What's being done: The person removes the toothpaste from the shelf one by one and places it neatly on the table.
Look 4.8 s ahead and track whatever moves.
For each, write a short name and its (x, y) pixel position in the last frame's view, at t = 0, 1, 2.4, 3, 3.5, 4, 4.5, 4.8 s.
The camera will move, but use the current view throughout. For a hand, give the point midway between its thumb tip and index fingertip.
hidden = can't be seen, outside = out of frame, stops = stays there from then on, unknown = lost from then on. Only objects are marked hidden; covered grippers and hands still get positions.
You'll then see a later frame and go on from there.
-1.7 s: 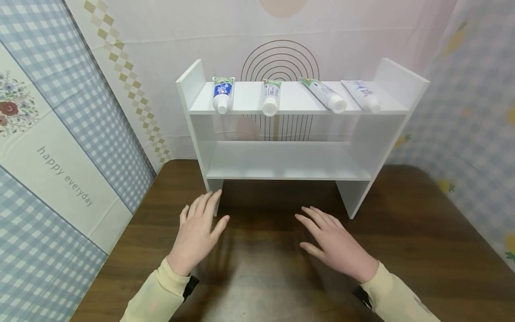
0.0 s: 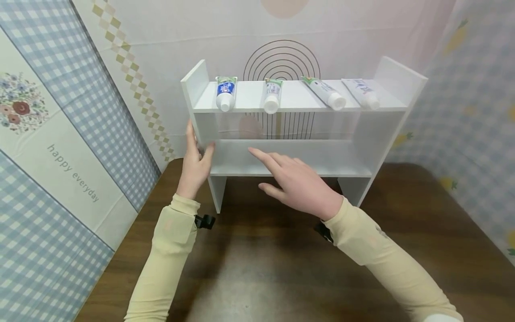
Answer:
blue and green toothpaste tube: (226, 92) (226, 92) (224, 96) (220, 92) (220, 102) (220, 116) (222, 134) (228, 151)
right hand: (257, 170) (230, 141) (225, 106) (227, 108) (226, 123) (229, 135) (235, 148) (240, 159)

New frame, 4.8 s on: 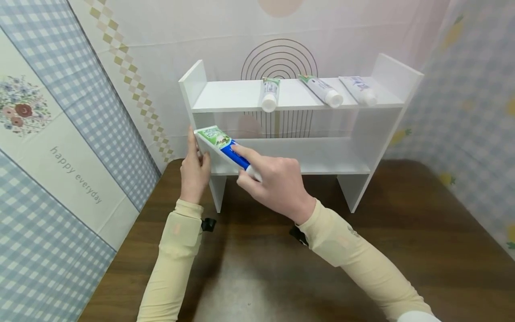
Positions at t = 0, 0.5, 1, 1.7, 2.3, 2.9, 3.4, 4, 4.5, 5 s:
blue and green toothpaste tube: (228, 150) (242, 175) (244, 209) (251, 230) (251, 228) (251, 234) (251, 234) (252, 241) stops
right hand: (240, 158) (254, 180) (254, 211) (259, 235) (250, 239) (251, 258) (252, 258) (252, 192) (272, 108) (270, 107)

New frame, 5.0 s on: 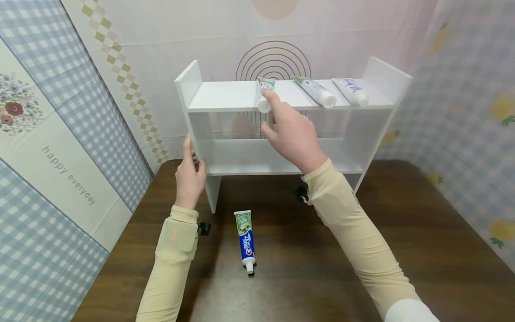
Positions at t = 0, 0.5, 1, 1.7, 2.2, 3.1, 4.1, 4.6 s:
white and green toothpaste tube: (265, 94) (271, 101) (255, 131) (265, 206) (266, 201) (273, 201) (270, 249) (270, 249)
right hand: (264, 107) (262, 123) (255, 114) (259, 204) (255, 215) (275, 202) (272, 242) (319, 84)

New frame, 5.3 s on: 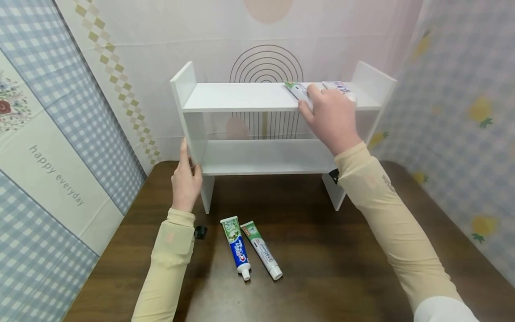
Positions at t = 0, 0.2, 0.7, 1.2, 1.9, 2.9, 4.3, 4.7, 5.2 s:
white and green toothpaste tube: (303, 96) (301, 97) (304, 103) (310, 115) (313, 160) (305, 230) (306, 235) stops
right hand: (309, 100) (312, 105) (314, 112) (320, 126) (327, 171) (308, 228) (309, 210) (364, 100) (342, 94)

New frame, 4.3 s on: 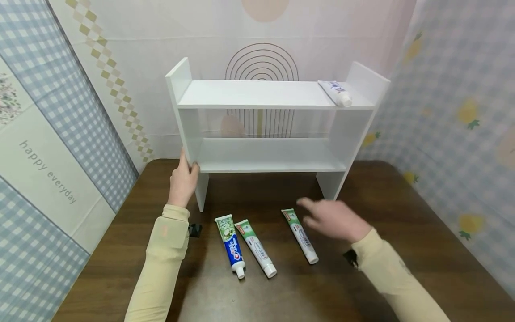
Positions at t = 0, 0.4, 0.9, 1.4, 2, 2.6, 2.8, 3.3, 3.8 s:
white toothpaste tube with purple lettering: (336, 92) (336, 92) (336, 92) (340, 94) (346, 105) (356, 130) (357, 141) (331, 182) hidden
right hand: (304, 209) (360, 101) (338, 95) (344, 100) (352, 117) (364, 147) (365, 160) (340, 192) unknown

